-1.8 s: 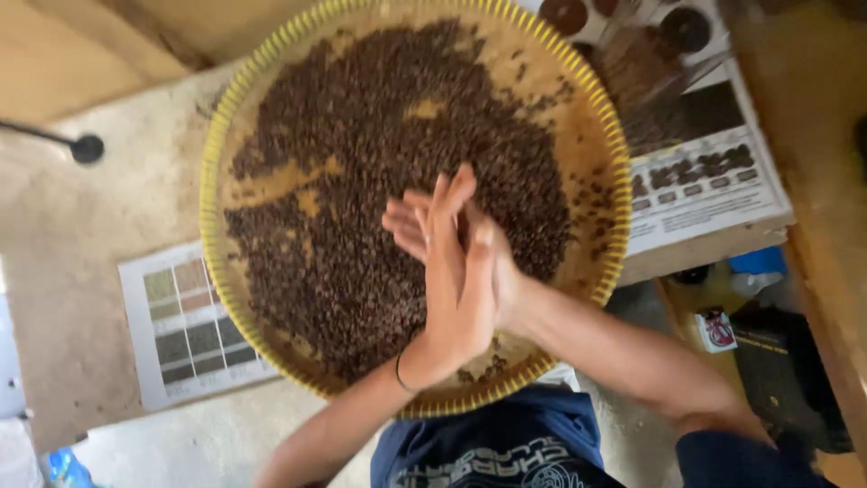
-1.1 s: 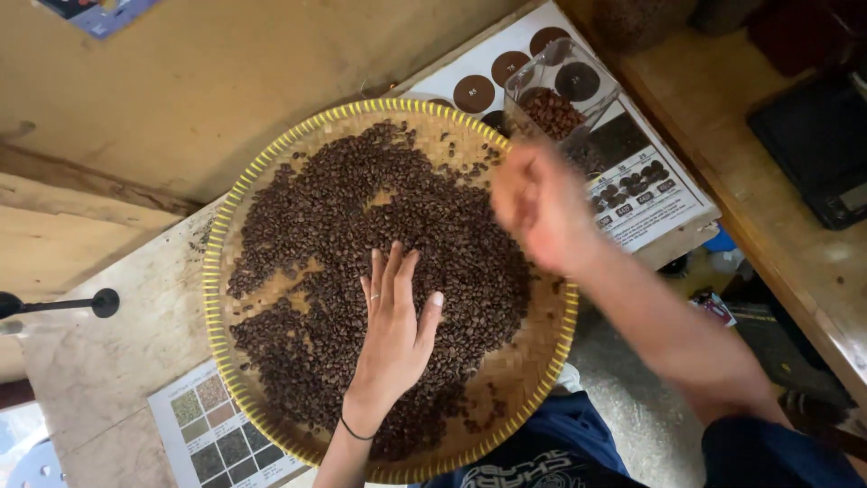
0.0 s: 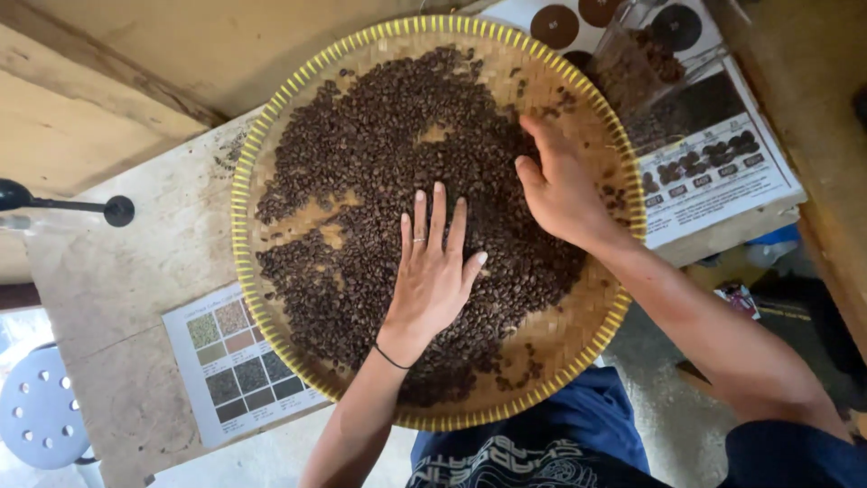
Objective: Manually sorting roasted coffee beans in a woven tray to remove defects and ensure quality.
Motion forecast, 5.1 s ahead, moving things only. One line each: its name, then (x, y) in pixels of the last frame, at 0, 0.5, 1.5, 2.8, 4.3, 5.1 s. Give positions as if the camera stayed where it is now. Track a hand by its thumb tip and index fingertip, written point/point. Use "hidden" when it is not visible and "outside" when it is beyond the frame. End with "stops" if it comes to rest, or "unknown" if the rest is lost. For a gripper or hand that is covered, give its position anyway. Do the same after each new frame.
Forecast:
pile of roasted coffee beans: (413, 217) (418, 222) (422, 224) (422, 230) (424, 230) (417, 236)
left hand: (484, 254)/(463, 201) (404, 203)/(374, 160) (425, 217)/(402, 169) (378, 199)/(356, 160) (429, 224)/(405, 173) (353, 210)/(372, 177)
right hand: (529, 144)/(523, 111) (392, 240)/(404, 185) (469, 256)/(482, 184) (414, 162)/(398, 120) (449, 183)/(432, 172) (427, 241)/(413, 229)

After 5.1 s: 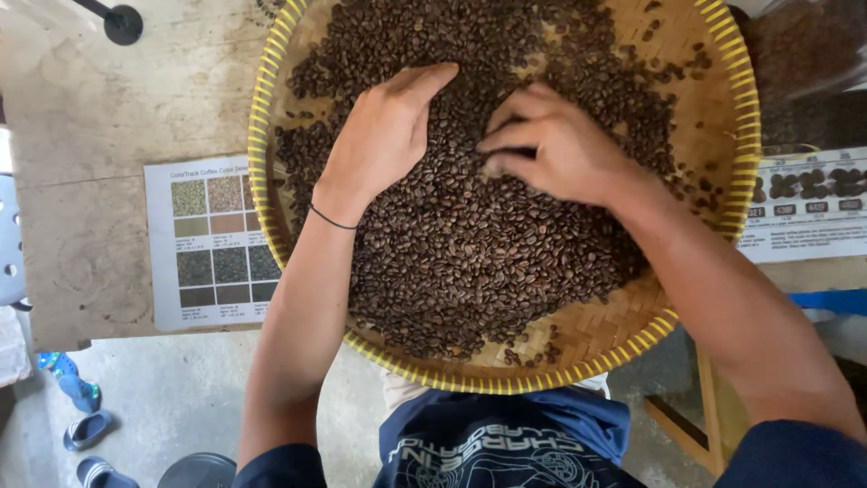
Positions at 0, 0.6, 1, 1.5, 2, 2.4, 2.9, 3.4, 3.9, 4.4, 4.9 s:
left hand: (418, 102)/(456, 67) (447, 125)/(474, 119) (444, 143)/(459, 134) (454, 149)/(460, 138) (463, 177)/(470, 157) (446, 125)/(452, 122) (434, 118)/(432, 110) (408, 89)/(408, 76) (387, 69)/(390, 55) (386, 84)/(388, 62) (473, 134)/(494, 124)
right hand: (490, 172)/(479, 152) (535, 155)/(516, 147) (543, 130)/(538, 119) (516, 145)/(497, 143) (534, 180)/(515, 188) (499, 208)/(448, 173) (551, 83)/(531, 72) (510, 144)/(486, 152) (396, 249)/(364, 180) (500, 90)/(483, 70) (584, 18)/(563, 35)

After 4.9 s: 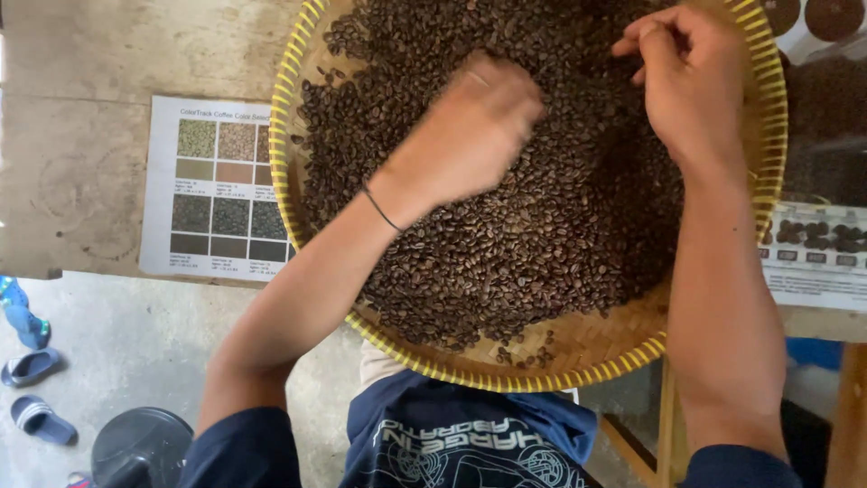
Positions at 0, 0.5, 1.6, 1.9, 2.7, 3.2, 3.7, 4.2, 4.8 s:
left hand: (514, 124)/(538, 117) (563, 191)/(579, 133) outside/(461, 5) (414, 16)/(407, 26) (588, 147)/(570, 139) (507, 173)/(502, 161) (434, 92)/(443, 89) (415, 84)/(431, 99) (402, 13)/outside
right hand: (648, 26)/(622, 40) (643, 32)/(628, 39) (543, 110)/(532, 83) (554, 110)/(535, 96) (598, 57)/(584, 47) (526, 142)/(507, 132) (534, 122)/(526, 117) (533, 124)/(522, 114) (470, 41)/(469, 22)

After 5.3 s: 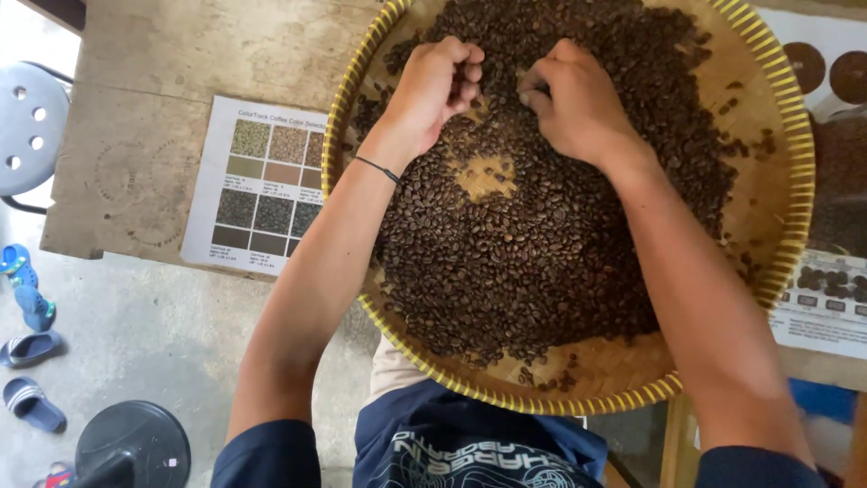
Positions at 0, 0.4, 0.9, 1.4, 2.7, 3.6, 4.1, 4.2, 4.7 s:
left hand: (464, 56)/(479, 66) (494, 70)/(507, 65) (492, 74)/(494, 75) (471, 46)/(471, 51) (488, 93)/(491, 88) (504, 135)/(510, 137) (513, 163)/(526, 161) (516, 162)/(527, 161) (515, 116)/(523, 124)
right hand: (528, 97)/(526, 91) (584, 50)/(560, 51) (533, 71)/(529, 62) (525, 75)/(521, 64) (574, 101)/(560, 95) (553, 131)/(549, 131) (565, 126)/(549, 140) (570, 128)/(552, 141) (548, 133)/(545, 136)

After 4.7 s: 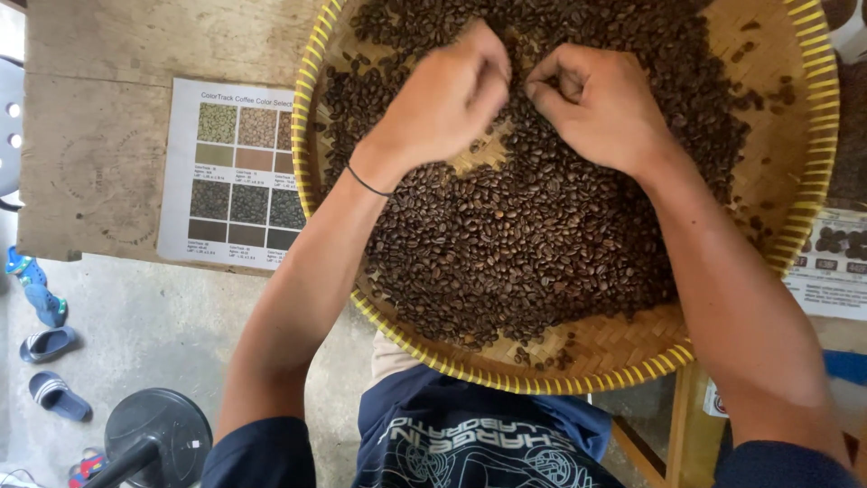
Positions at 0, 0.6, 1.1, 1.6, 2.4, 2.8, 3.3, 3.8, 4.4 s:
pile of roasted coffee beans: (536, 156) (526, 156) (528, 161) (519, 162) (528, 171) (528, 174) (527, 160) (530, 167) (530, 174)
left hand: (494, 77)/(504, 86) (438, 31)/(464, 31) (429, 15)/(422, 38) (451, 18)/(467, 66) (462, 27)/(453, 82) (496, 52)/(513, 127) (412, 4)/(407, 60) (412, 16)/(434, 59) (481, 66)/(458, 96)
right hand: (533, 94)/(530, 98) (496, 123)/(490, 116) (435, 161)/(428, 148) (490, 64)/(487, 75) (499, 222)/(490, 212) (495, 128)/(487, 121) (500, 281)/(469, 298) (494, 125)/(459, 96) (581, 66)/(565, 67)

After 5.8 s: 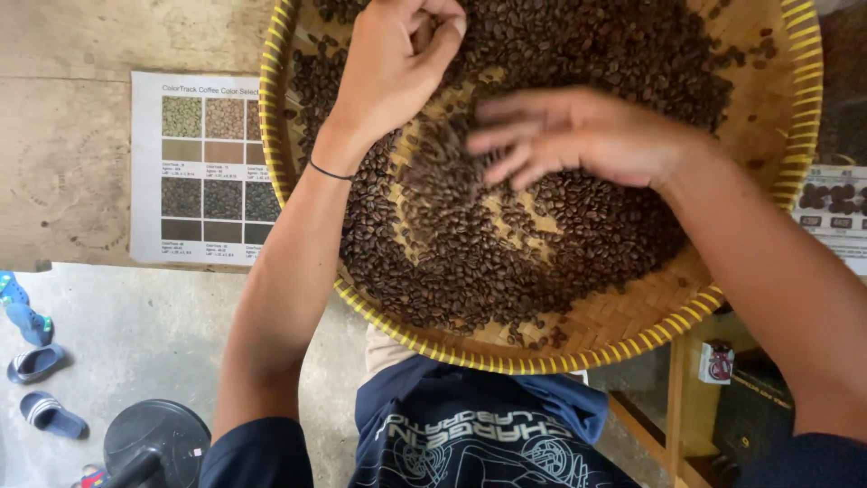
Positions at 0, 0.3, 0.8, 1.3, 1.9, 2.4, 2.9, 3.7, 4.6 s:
pile of roasted coffee beans: (518, 149) (513, 145) (512, 144) (512, 139) (504, 137) (506, 142) (507, 143) (508, 149) (510, 150)
left hand: (455, 21)/(462, 31) (441, 29)/(440, 36) (465, 106)/(465, 106) (446, 77)/(446, 75) (430, 97)/(451, 100) (413, 48)/(425, 42) (431, 52)/(442, 52) (467, 178)/(475, 185) (477, 168)/(484, 177)
right hand: (513, 146)/(472, 109) (580, 29)/(551, 13) (586, 31)/(565, 19) (509, 117)/(492, 99) (476, 158)/(465, 147) (500, 136)/(470, 105) (487, 172)/(482, 165) (511, 178)/(500, 169) (522, 192)/(514, 175)

